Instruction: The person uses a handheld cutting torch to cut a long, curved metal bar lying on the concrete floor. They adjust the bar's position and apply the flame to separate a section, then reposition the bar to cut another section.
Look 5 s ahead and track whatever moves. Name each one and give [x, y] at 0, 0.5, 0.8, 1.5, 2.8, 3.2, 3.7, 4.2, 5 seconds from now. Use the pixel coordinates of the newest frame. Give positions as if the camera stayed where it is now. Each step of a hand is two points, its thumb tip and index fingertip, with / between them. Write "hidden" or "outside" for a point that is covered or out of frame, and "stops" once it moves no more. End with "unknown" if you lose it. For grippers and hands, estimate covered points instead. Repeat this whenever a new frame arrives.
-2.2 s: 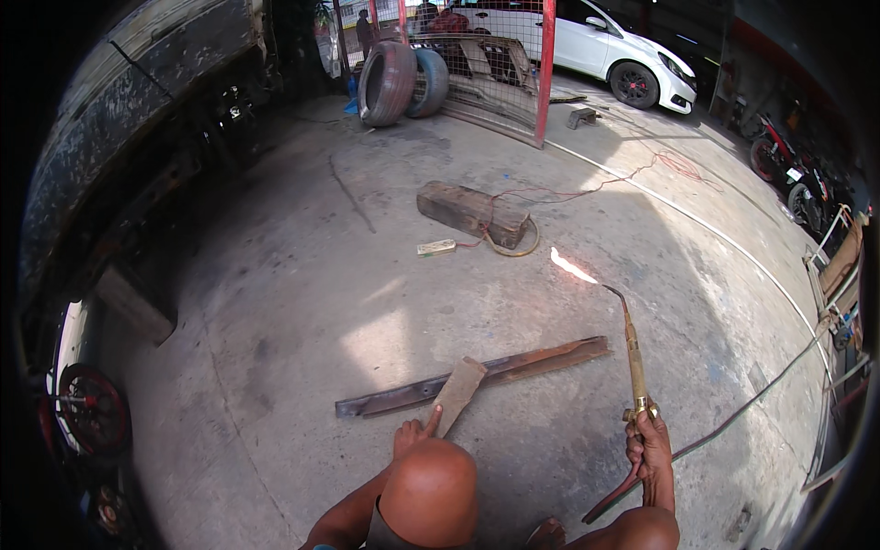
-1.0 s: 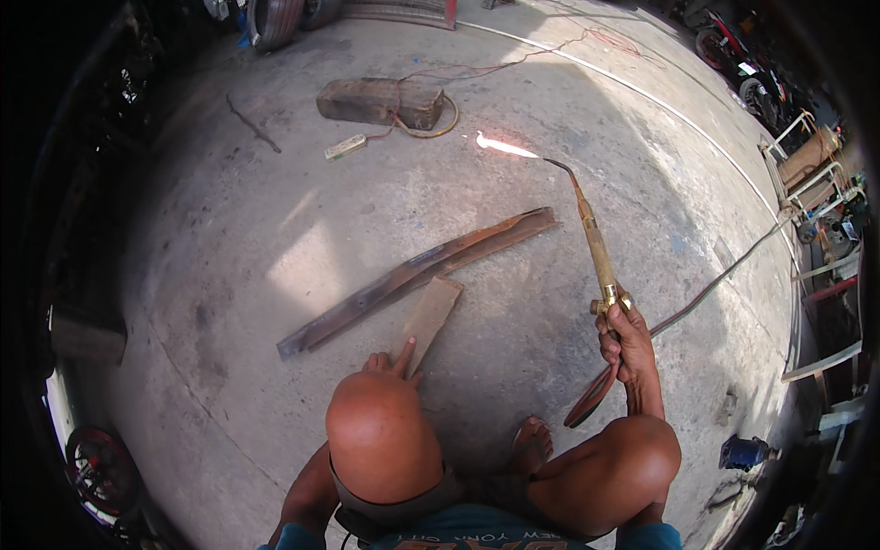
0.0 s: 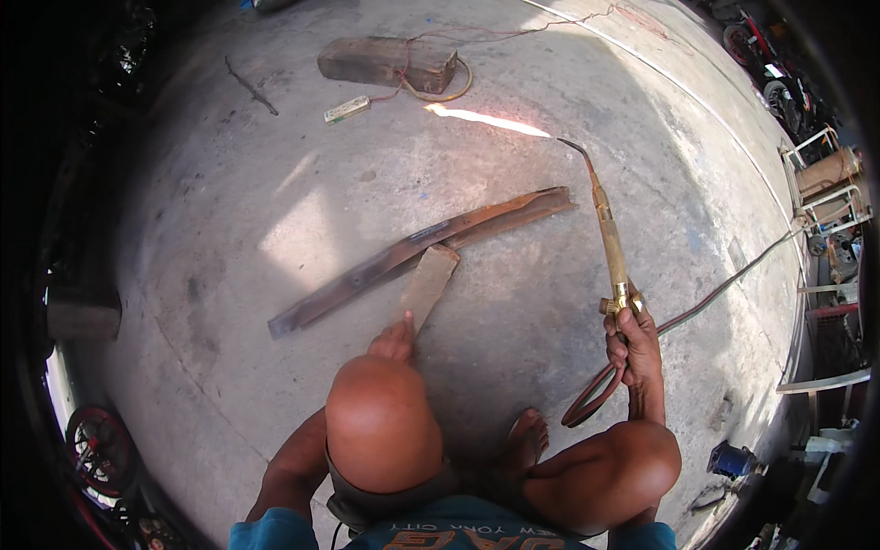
brass cutting torch with hoses: [612, 247] [623, 250] [652, 250] [660, 216] [668, 243] [654, 272] [644, 282] [644, 256] [535, 159]
short pale wooden plank: [425, 291] [418, 302] [423, 310] [428, 326] [409, 306] [395, 309] [389, 315] [411, 312] [412, 308]
left hand: [414, 355]/[406, 314] [410, 361]/[385, 323] [412, 373]/[378, 335] [412, 381]/[375, 345] [431, 395]/[402, 369] [430, 403]/[405, 387] [428, 411]/[408, 408] [446, 344]/[435, 354] [566, 161]/[543, 181]
right hand: [624, 304]/[619, 281] [630, 309]/[632, 284] [658, 307]/[660, 288] [677, 267]/[672, 264] [682, 292]/[669, 288] [655, 312]/[643, 308] [639, 321]/[629, 310] [635, 316]/[649, 279] [606, 230]/[615, 210]

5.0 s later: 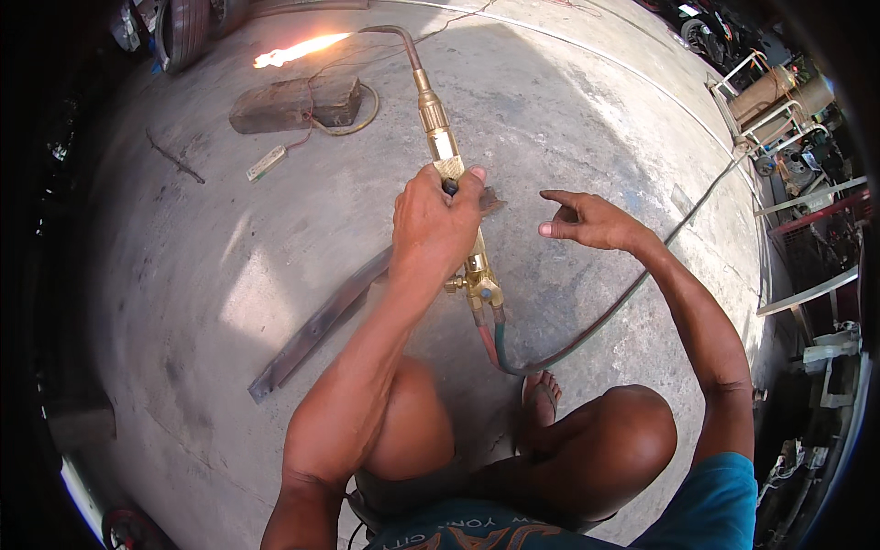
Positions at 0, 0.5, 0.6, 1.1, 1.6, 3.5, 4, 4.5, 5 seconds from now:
brass cutting torch with hoses: [451, 176] [384, 219] [366, 230] [381, 233] [377, 238] [331, 350] [333, 330] [318, 359] [319, 358]
long curved rusty metal bar: [364, 280] [400, 256] [379, 270] [385, 267] [380, 272] [344, 291] [342, 280] [350, 292] [361, 293]
small dark blue lighter: [450, 186] [367, 238] [351, 250] [367, 248] [366, 254] [323, 381] [323, 357] [307, 386] [312, 389]
left hand: [481, 171]/[464, 195] [410, 200]/[408, 236] [397, 210]/[395, 245] [406, 218]/[397, 248] [403, 220]/[391, 255] [360, 326]/[358, 353] [362, 305]/[356, 337] [344, 326]/[342, 357] [346, 330]/[346, 358]
right hand: [541, 223]/[548, 199] [496, 214]/[491, 184] [488, 219]/[483, 185] [498, 218]/[483, 180] [499, 223]/[476, 181] [452, 194]/[430, 171] [444, 196]/[426, 169] [457, 205]/[447, 178] [468, 204]/[456, 186]

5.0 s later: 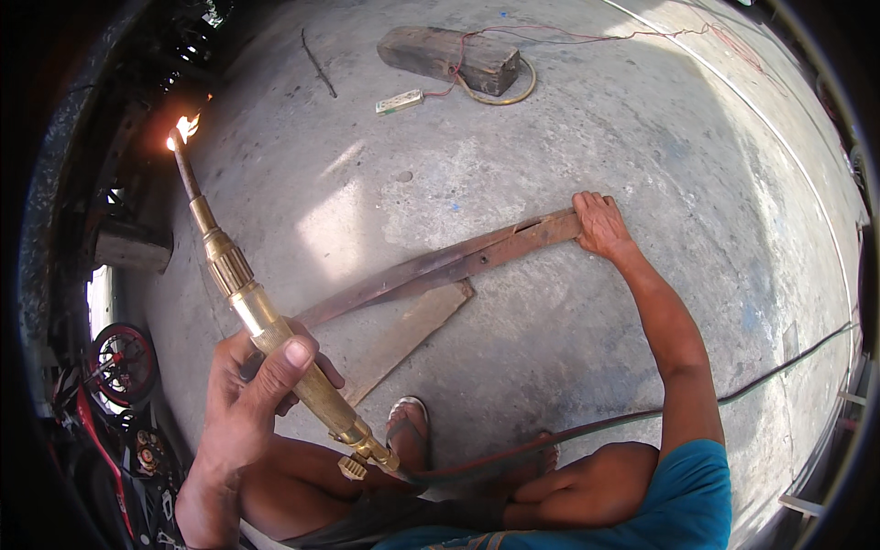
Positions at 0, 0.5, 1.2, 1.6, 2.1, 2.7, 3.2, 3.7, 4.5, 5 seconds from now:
brass cutting torch with hoses: [275, 341] [276, 344] [298, 345] [287, 353] [285, 348] [309, 332] [476, 247] [685, 254] [708, 345] [683, 358]
long curved rusty metal bar: [433, 269] [439, 272] [431, 265] [428, 268] [420, 256] [427, 248] [445, 250] stops
small dark blue lighter: [252, 366] [255, 373] hidden hidden hidden hidden [441, 209] [394, 210] hidden hidden
left hand: [304, 332]/[315, 350] [312, 342]/[320, 351] [333, 356]/[341, 374] [316, 357]/[328, 372] [316, 354]/[324, 366] [344, 340]/[351, 353] [509, 194]/[481, 230] [472, 222]/[442, 253] [385, 395]/[363, 358] [383, 418]/[348, 365]
right hand: [582, 231]/[577, 207] [578, 244]/[579, 218] [573, 254]/[574, 222] [570, 257]/[575, 225] [568, 251]/[567, 214] [562, 239]/[564, 185] [456, 396]/[466, 300] [687, 293]/[715, 257] [741, 369]/[722, 362] [705, 397]/[691, 399]

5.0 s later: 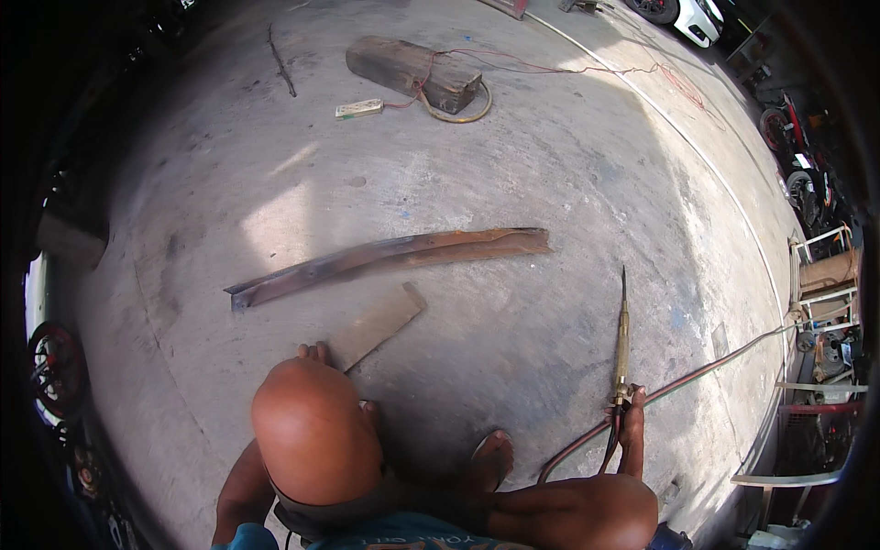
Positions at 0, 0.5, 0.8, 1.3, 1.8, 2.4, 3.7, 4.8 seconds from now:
brass cutting torch with hoses: [622, 352] [621, 356] [621, 356] [621, 356] [621, 356] [621, 356] [645, 350] [776, 399]
long curved rusty metal bar: [388, 254] [388, 254] [401, 251] [392, 274] [392, 284] [396, 277] stops
short pale wooden plank: [369, 330] [354, 348] [297, 282] [286, 215] [309, 242] [315, 250] stops
left hand: [358, 413]/[320, 358] [324, 423]/[303, 394] [273, 350]/[247, 323] [263, 255]/[253, 224] [285, 268]/[286, 229] [266, 250]/[295, 217] [341, 350]/[338, 363] [383, 407]/[364, 410]
right hand: [644, 388]/[630, 392] [611, 315]/[624, 293] [554, 258]/[549, 226] [552, 270]/[550, 246] [562, 270]/[553, 250] [560, 280]/[566, 236] [641, 405]/[639, 406] [713, 432]/[709, 394]

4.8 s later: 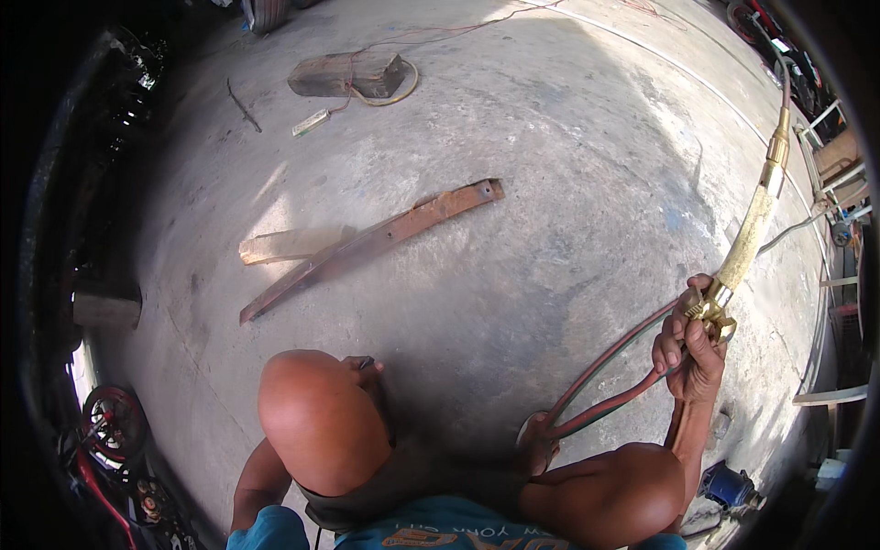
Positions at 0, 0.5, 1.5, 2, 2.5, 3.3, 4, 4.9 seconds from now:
brass cutting torch with hoses: [751, 231] [630, 232] [499, 290] [502, 296] [525, 294] [537, 237] [506, 259] [509, 258]
small dark blue lighter: [362, 363] [373, 305] [415, 148] [418, 175] [429, 173] [562, 223] [524, 248] [525, 248]
left hand: [376, 366]/[365, 374] [383, 428]/[366, 440] [403, 167]/[402, 163] [433, 187]/[412, 193] [444, 180]/[431, 205] [563, 233]/[529, 207] [522, 262]/[517, 252] [527, 260]/[522, 247]
right hand: [699, 319]/[690, 276] [610, 307]/[608, 300] [521, 435]/[609, 316] [508, 388]/[522, 376] [519, 387]/[531, 375] [524, 287]/[526, 290] [486, 300]/[502, 296] [488, 298]/[499, 298]

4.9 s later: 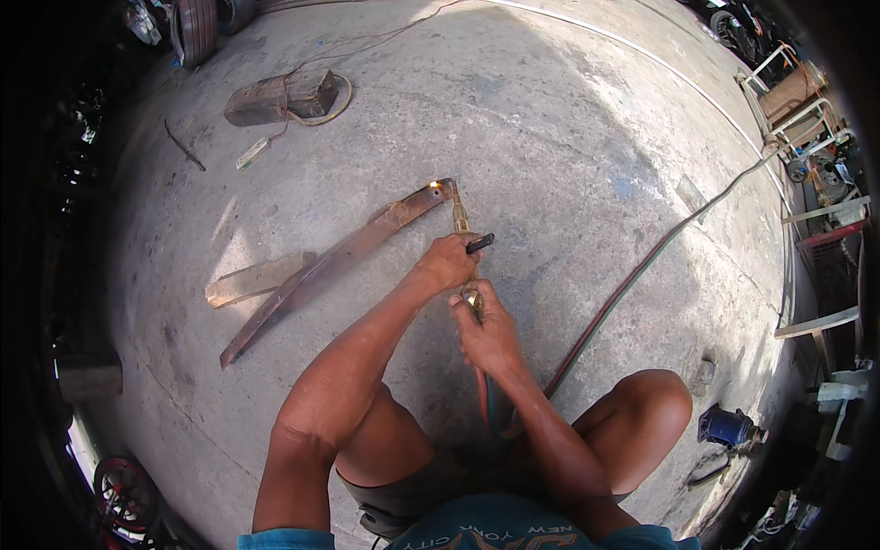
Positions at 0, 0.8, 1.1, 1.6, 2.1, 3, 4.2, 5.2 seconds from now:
left hand: [484, 255]/[476, 243] [480, 261]/[475, 248] [479, 262]/[475, 249] [476, 265]/[474, 251] [474, 266]/[475, 252] stops

